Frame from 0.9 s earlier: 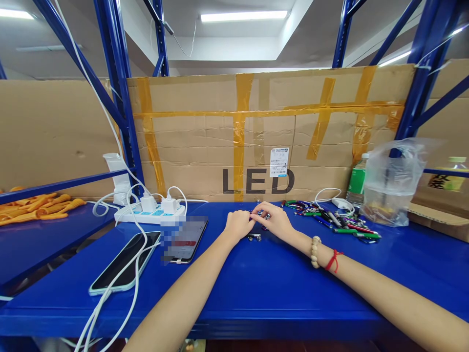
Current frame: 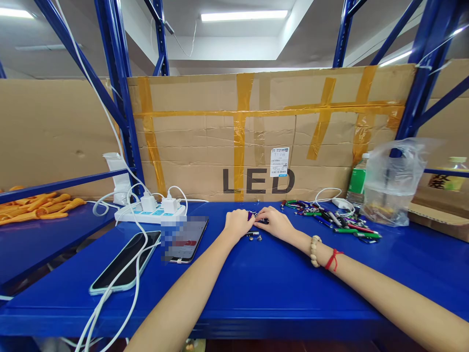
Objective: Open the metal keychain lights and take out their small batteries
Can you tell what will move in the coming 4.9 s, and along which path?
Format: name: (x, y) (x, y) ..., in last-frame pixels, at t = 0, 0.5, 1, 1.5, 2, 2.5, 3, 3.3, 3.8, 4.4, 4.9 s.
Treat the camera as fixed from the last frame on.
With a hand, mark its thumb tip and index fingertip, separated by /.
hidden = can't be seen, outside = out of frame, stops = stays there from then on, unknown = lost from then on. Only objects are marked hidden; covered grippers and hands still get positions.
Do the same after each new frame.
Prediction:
right hand: (256, 222)/(253, 223) (254, 223)/(253, 226) (256, 225)/(256, 225) (257, 210)/(256, 212) (254, 214)/(249, 215) (249, 239)/(253, 235) (250, 234)/(253, 234) (251, 229)/(254, 229) (253, 223)/(261, 226) (254, 222)/(256, 224) (255, 216)/(254, 216)

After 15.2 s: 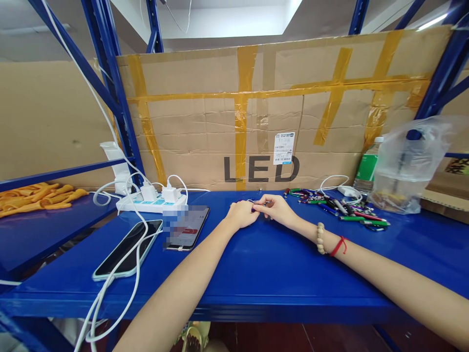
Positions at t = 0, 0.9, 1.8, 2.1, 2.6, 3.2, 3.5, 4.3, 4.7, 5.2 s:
purple metal keychain light: (254, 205) (257, 201) (259, 197) stops
left hand: (257, 209)/(256, 211) (260, 203)/(257, 203) (263, 201)/(261, 200) (260, 199)/(261, 199) (261, 202)/(261, 202) (260, 202)/(264, 197) (258, 200)/(263, 196) (261, 202)/(265, 201) stops
right hand: (253, 206)/(258, 209) (259, 196)/(258, 198) (263, 194)/(263, 195) (266, 190)/(264, 192) (262, 196)/(262, 198) (262, 196)/(265, 204) (261, 197)/(263, 198) (265, 198)/(264, 199) (265, 198)/(265, 199) (264, 197)/(268, 203)

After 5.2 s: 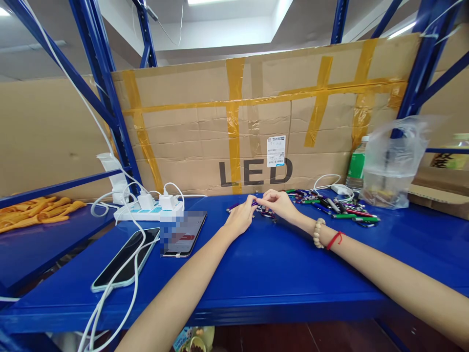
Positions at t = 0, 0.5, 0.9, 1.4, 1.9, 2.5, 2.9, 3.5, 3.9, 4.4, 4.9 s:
left hand: (257, 206)/(258, 201) (255, 203)/(259, 200) (254, 202)/(258, 199) (256, 208)/(259, 206) (254, 209)/(259, 207) (255, 202)/(257, 200) (251, 203)/(254, 202) (255, 207)/(257, 205) (255, 209)/(257, 206) (255, 206)/(256, 203) (251, 202)/(250, 195)

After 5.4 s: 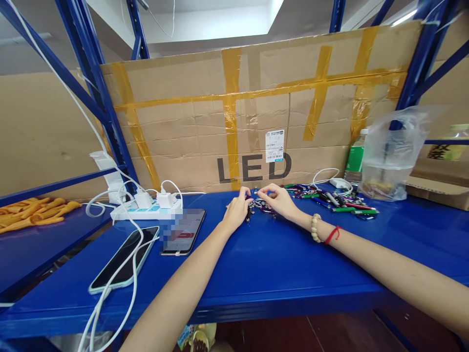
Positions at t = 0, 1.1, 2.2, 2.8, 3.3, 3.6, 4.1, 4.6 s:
purple metal keychain light: (250, 199) (255, 199) (256, 199) (256, 201) (255, 202) (256, 197) (255, 196) (260, 201)
left hand: (251, 199)/(252, 195) (254, 201)/(257, 197) (254, 201)/(258, 199) (257, 205)/(260, 203) (258, 205)/(258, 205) (256, 200)/(258, 197) (256, 198)/(257, 197) (260, 205)/(261, 202)
right hand: (259, 193)/(259, 195) (258, 197)/(258, 198) (259, 200)/(257, 198) (258, 203)/(260, 202) (257, 201)/(263, 207) (258, 195)/(260, 199) (260, 194)/(260, 195) (262, 203)/(265, 207)

